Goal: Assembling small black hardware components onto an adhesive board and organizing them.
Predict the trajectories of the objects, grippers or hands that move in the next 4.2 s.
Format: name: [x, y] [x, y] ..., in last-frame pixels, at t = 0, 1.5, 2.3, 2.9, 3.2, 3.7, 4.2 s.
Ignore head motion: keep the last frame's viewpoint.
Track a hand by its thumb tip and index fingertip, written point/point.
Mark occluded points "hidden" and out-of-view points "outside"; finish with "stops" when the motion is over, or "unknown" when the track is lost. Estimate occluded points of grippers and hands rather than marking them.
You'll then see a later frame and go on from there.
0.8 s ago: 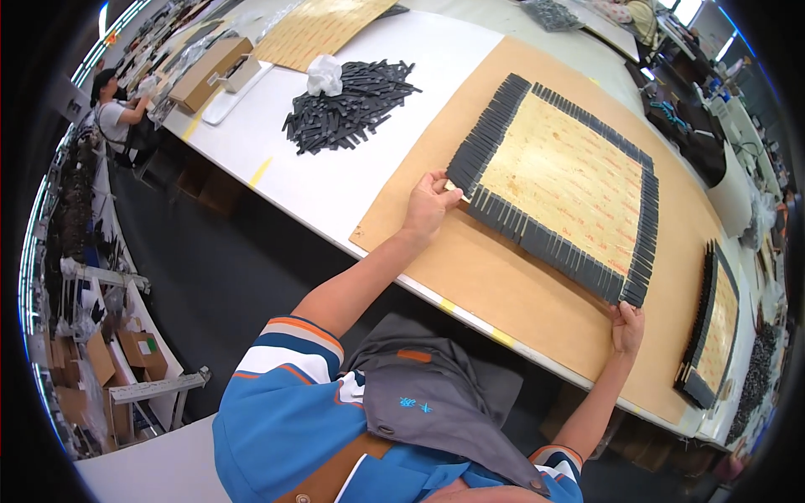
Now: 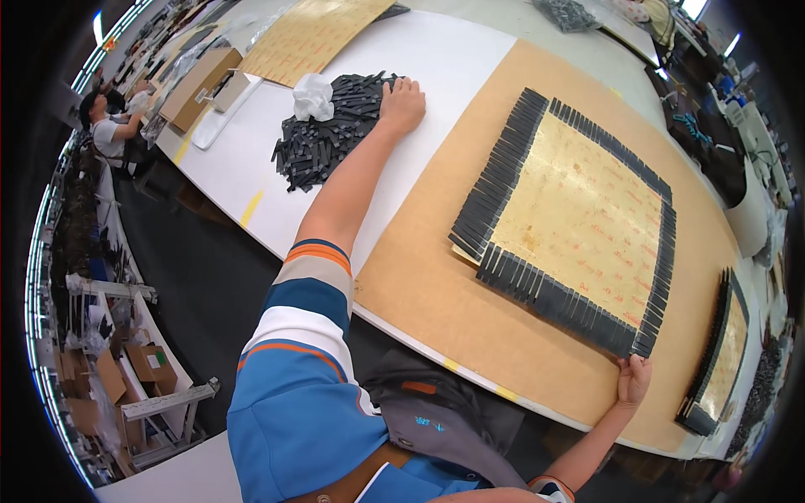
yellow adhesive board edged with black strips: [579, 220] [579, 220] [585, 220] [588, 221] [590, 222] stops
left hand: [429, 96]/[421, 82] [404, 235]/[404, 224] [462, 241]/[464, 246] [464, 236]/[466, 244] [466, 232]/[467, 241] [472, 248]/[468, 259] [609, 270]/[616, 263]
right hand: [635, 357]/[640, 340] [639, 353]/[639, 342] [649, 341]/[642, 338] [647, 331]/[641, 332] [645, 333]/[641, 333] [646, 333]/[644, 334] [646, 340]/[644, 341]

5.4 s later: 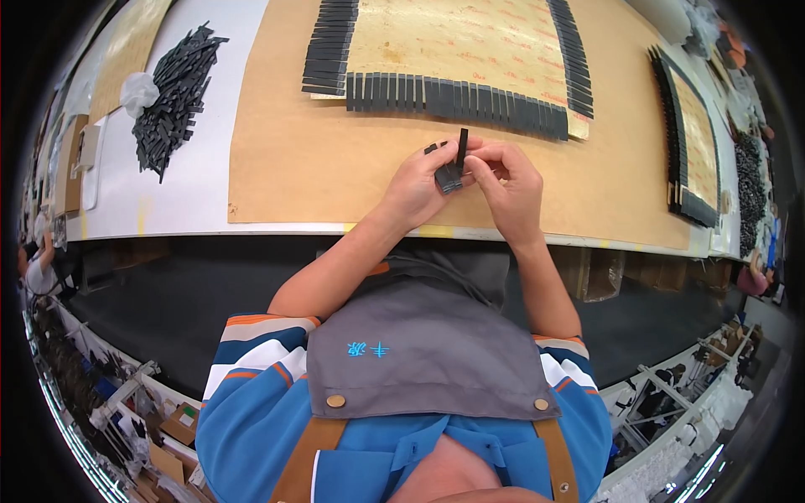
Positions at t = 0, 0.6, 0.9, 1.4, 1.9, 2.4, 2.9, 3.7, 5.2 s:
small bunch of black strips: [448, 176] [453, 178] [456, 181] [448, 172] [467, 97] [510, 54] [519, 63] [456, 153] [303, 104]
left hand: [451, 140]/[479, 143] [454, 144]/[487, 146] [452, 142]/[485, 147] [455, 148]/[476, 158] [484, 96]/[487, 110] [503, 53]/[503, 50] [505, 64]/[507, 57] [468, 136]/[485, 140] [314, 98]/[313, 115]
right hand: [464, 171]/[470, 164] [463, 173]/[468, 179] [475, 173]/[480, 175] [601, 118]/[596, 121] [588, 100]/[584, 108] [588, 98]/[583, 103] [595, 103]/[590, 106] [473, 173]/[480, 164] [589, 135]/[589, 139]

